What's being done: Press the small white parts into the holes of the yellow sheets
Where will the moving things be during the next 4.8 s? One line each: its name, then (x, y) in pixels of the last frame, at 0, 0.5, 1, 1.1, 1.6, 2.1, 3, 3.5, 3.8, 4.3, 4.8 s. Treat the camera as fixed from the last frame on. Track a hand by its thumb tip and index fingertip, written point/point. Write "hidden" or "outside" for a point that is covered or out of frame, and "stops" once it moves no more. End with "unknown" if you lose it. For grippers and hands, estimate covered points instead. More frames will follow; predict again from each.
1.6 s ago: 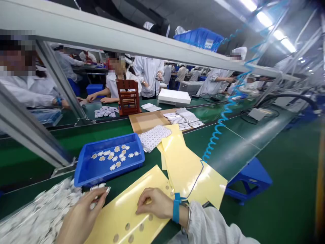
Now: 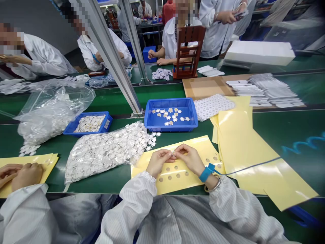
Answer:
small white flower-shaped part: hidden hidden (153, 144) (154, 143) (171, 152) (172, 153) (174, 154) (174, 154) (171, 155) hidden hidden
handful of white flower-shaped parts: hidden hidden hidden hidden hidden hidden hidden hidden hidden (131, 138) (153, 140)
left hand: (174, 152)/(173, 154) (159, 145)/(156, 147) (154, 145)/(154, 143) (154, 144)/(154, 144) (171, 150)/(170, 153) (172, 151)/(171, 158) (175, 153)/(174, 155) (175, 153)/(174, 155) (170, 149)/(171, 156) (134, 139)/(132, 137) (156, 141)/(154, 143)
right hand: (173, 152)/(177, 153) (174, 158)/(171, 158) (177, 167)/(177, 168) (176, 167)/(177, 166) (175, 153)/(173, 142) (175, 155)/(169, 147) (175, 151)/(176, 153) (174, 151)/(176, 152) (171, 153)/(174, 150) (177, 154)/(174, 154) (180, 154)/(177, 155)

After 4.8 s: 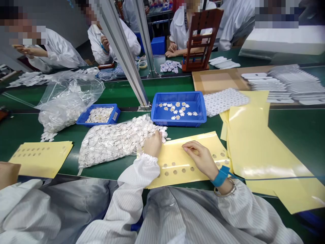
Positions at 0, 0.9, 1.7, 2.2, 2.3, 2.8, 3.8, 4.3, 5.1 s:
handful of white flower-shaped parts: (159, 133) (169, 135) stops
small white flower-shaped part: hidden hidden hidden hidden hidden hidden hidden (172, 145) (178, 154)
left hand: (162, 134)/(159, 137) (166, 140)/(166, 141) (174, 153)/(174, 153) (176, 153)/(178, 160) (176, 152)/(178, 159) (176, 153)/(178, 159) (167, 145)/(168, 142) (171, 148)/(170, 144) (177, 152)/(174, 162)
right hand: (186, 148)/(183, 149) (175, 165)/(176, 164) (177, 156)/(175, 146) (179, 150)/(179, 146) (179, 150)/(180, 151) (177, 152)/(179, 154) (185, 169)/(185, 170) (185, 169)/(186, 171) (179, 153)/(181, 155)

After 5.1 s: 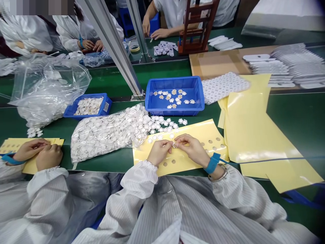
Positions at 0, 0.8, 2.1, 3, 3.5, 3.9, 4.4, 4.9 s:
small white flower-shaped part: hidden hidden hidden (175, 142) (175, 141) (175, 142) (163, 142) hidden
left hand: (174, 142)/(170, 152) (173, 142)/(170, 152) (171, 140)/(171, 135) (173, 140)/(175, 144) (173, 140)/(176, 144) (175, 140)/(175, 145) (166, 128)/(170, 138) (163, 142)/(164, 138)
right hand: (175, 144)/(177, 145) (175, 143)/(177, 145) (173, 162)/(174, 162) (176, 140)/(178, 142) (176, 140)/(178, 142) (175, 141)/(179, 140) (169, 140)/(165, 138) (162, 157)/(164, 156)

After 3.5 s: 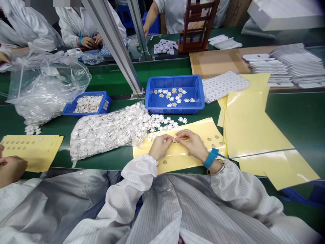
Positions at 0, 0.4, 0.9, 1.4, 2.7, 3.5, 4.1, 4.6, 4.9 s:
small white flower-shaped part: (175, 140) (174, 140) (163, 140) hidden hidden hidden hidden hidden hidden
left hand: (173, 138)/(175, 142) (174, 138)/(174, 143) (166, 126)/(170, 136) (163, 141)/(164, 137) (169, 140)/(166, 148) (168, 138)/(162, 144) (154, 131)/(156, 130) (161, 144)/(161, 136) (160, 145)/(162, 142)
right hand: (176, 138)/(177, 140) (175, 139)/(178, 138) (169, 138)/(165, 136) (162, 155)/(164, 154) (169, 141)/(170, 142) (164, 148)/(168, 141) (166, 164)/(167, 163) (166, 163)/(167, 161) (166, 163)/(169, 164)

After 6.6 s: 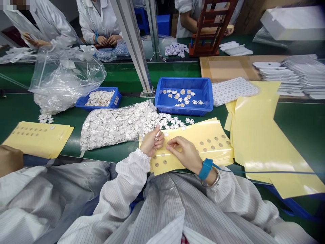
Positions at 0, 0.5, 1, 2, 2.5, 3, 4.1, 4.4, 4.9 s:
small white flower-shaped part: hidden hidden hidden (158, 138) (171, 141) (170, 141) (162, 147) (152, 142) hidden
left hand: (161, 124)/(159, 137) (155, 129)/(154, 131) (156, 138)/(156, 133) (156, 135)/(156, 137) (171, 140)/(169, 144) (171, 141)/(169, 148) (164, 130)/(169, 141) (157, 134)/(155, 142) (166, 141)/(167, 137)
right hand: (167, 148)/(167, 147) (163, 155)/(164, 155) (163, 154)/(164, 154) (169, 139)/(171, 138) (172, 138)/(174, 128) (172, 139)/(173, 141) (163, 139)/(162, 140) (169, 149)/(165, 146) (166, 161)/(166, 163)

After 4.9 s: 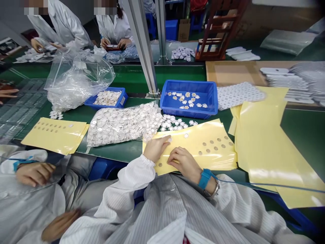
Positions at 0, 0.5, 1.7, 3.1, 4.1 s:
small white flower-shaped part: (186, 135) (186, 135) hidden (190, 135) (190, 141)
left hand: (169, 142)/(171, 138) (169, 140)/(168, 150) (171, 142)/(168, 150) (189, 137)/(188, 139) (189, 139)/(188, 145)
right hand: (168, 162)/(168, 164) (171, 153)/(172, 154) (171, 143)/(173, 144) (202, 152)/(202, 153) (191, 139)/(192, 141)

